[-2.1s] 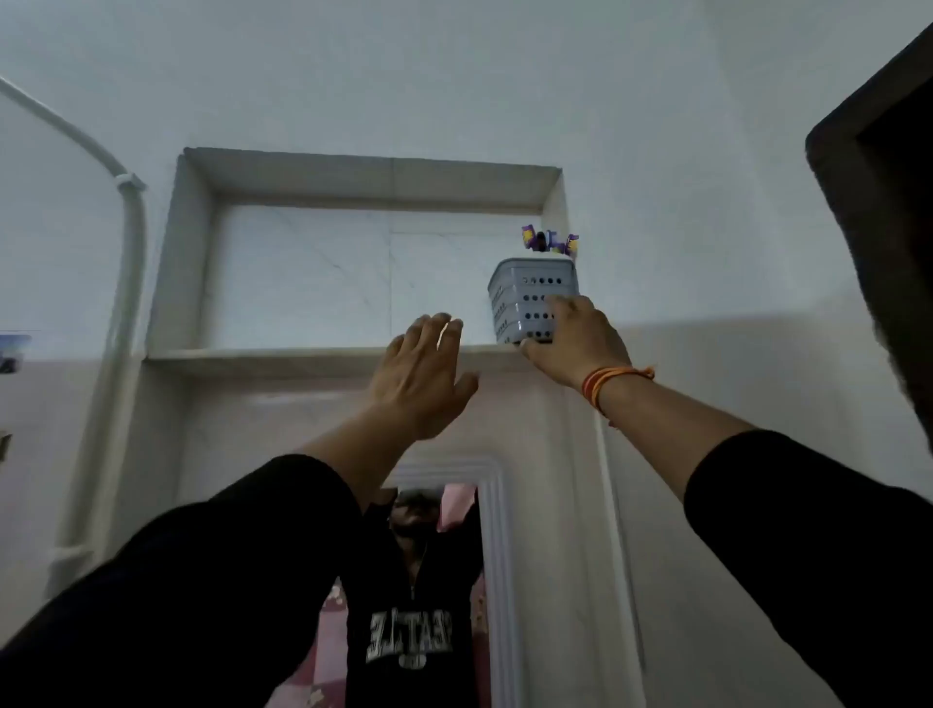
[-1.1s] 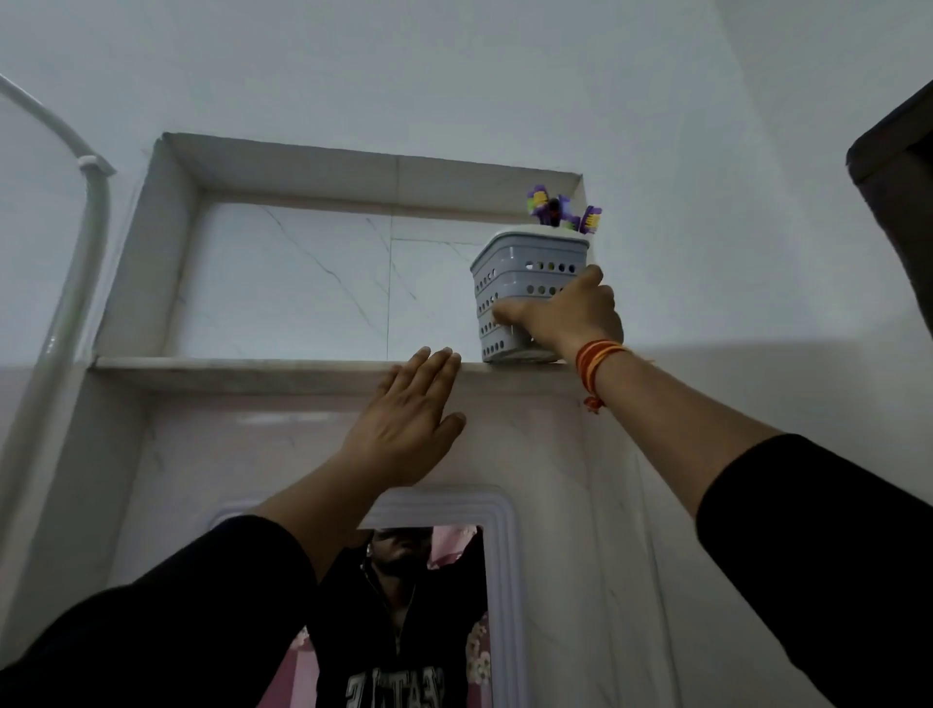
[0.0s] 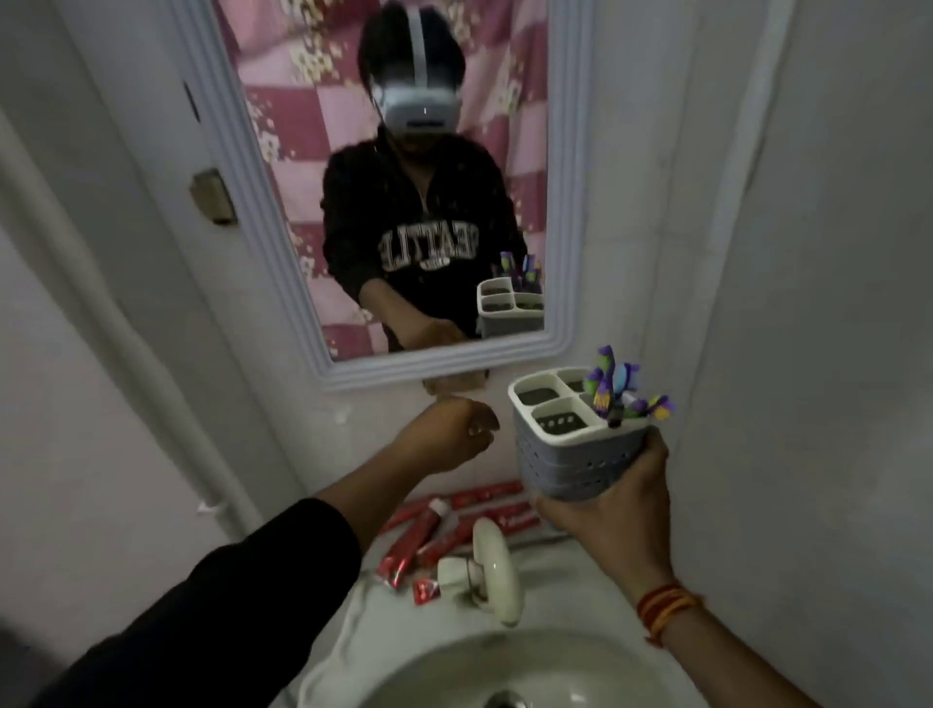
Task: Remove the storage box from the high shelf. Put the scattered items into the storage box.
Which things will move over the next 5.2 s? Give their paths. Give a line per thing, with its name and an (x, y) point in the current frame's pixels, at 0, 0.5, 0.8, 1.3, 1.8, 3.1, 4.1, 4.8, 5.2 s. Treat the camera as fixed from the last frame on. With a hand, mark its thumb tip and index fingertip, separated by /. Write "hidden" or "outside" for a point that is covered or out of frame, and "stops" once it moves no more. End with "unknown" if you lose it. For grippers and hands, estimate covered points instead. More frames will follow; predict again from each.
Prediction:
grey perforated toothbrush holder box: (580, 435) (584, 556) (588, 572) (584, 565) (584, 562) (584, 558) (579, 555) (585, 555) (582, 564)
flat red toothpaste tube: (487, 493) (543, 500) (554, 500) (576, 474) (599, 515) hidden hidden hidden hidden
flat red toothpaste tube: (493, 515) (493, 515) (493, 515) (493, 515) (493, 515) (589, 511) hidden hidden hidden
slim red toothpaste tube: (464, 539) (464, 539) (464, 539) (464, 539) (464, 539) (464, 539) hidden (481, 466) (544, 538)
left hand: (485, 438)/(492, 428) (531, 506)/(522, 499) (541, 513)/(538, 492) (578, 479)/(598, 453) (595, 460)/(589, 470) (585, 506)/(593, 493) (471, 546)/(456, 542) (501, 474)/(498, 461) (562, 562)/(550, 523)
right hand: (529, 496)/(628, 417) (536, 626)/(612, 566) (548, 629)/(613, 571) (558, 631)/(612, 559) (562, 623)/(606, 558) (560, 617)/(602, 553) (551, 622)/(576, 562) (556, 627)/(588, 567) (551, 622)/(588, 579)

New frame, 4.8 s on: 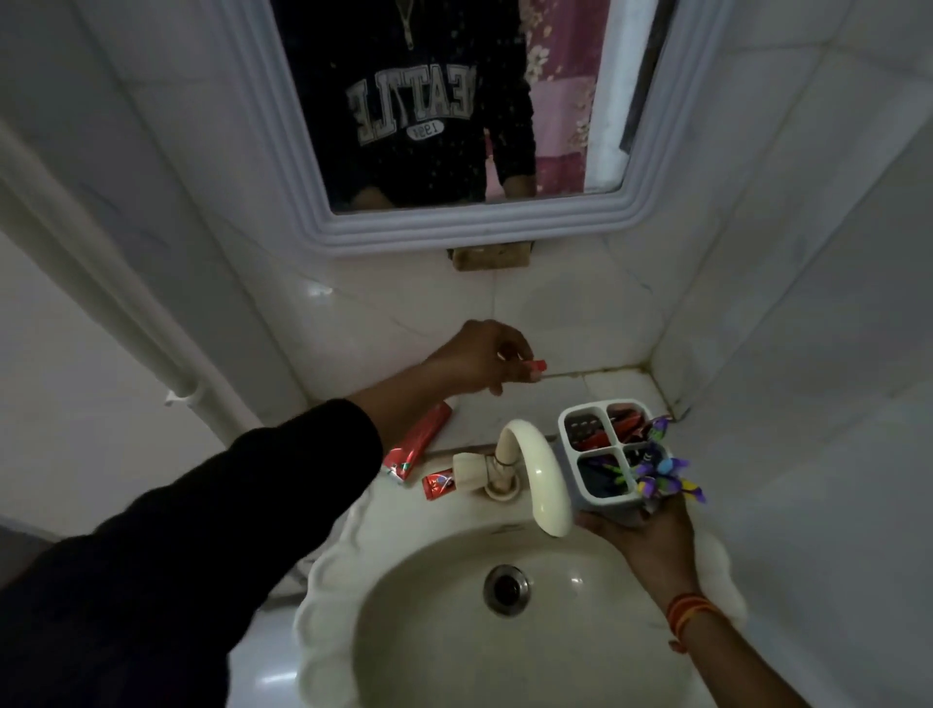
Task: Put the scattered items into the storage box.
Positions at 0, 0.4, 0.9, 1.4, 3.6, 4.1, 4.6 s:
slim red toothpaste tube: (531, 366) (650, 468) hidden hidden hidden hidden hidden
red toothpaste tube with white cap: (418, 439) (418, 439) (418, 439) (418, 439) (461, 415) (593, 417) (587, 432)
left hand: (537, 373)/(530, 358) (610, 473)/(595, 431) (490, 384)/(478, 392) (440, 490)/(439, 477) (484, 431)/(454, 416) (605, 411)/(606, 379) (464, 388)/(451, 389)
right hand: (581, 527)/(617, 472) (579, 525)/(617, 483) (584, 522)/(612, 471) (576, 528)/(611, 473) (587, 530)/(613, 469) (584, 518)/(616, 493) (589, 526)/(615, 470)

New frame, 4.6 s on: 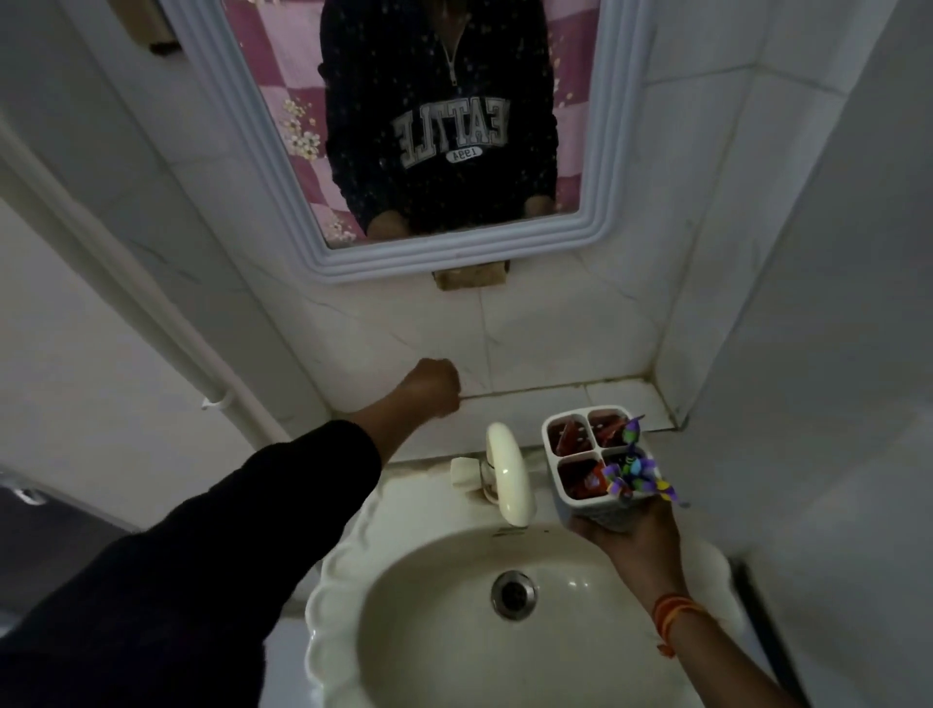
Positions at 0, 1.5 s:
left hand: (460, 397)/(450, 398) (566, 393)/(545, 416)

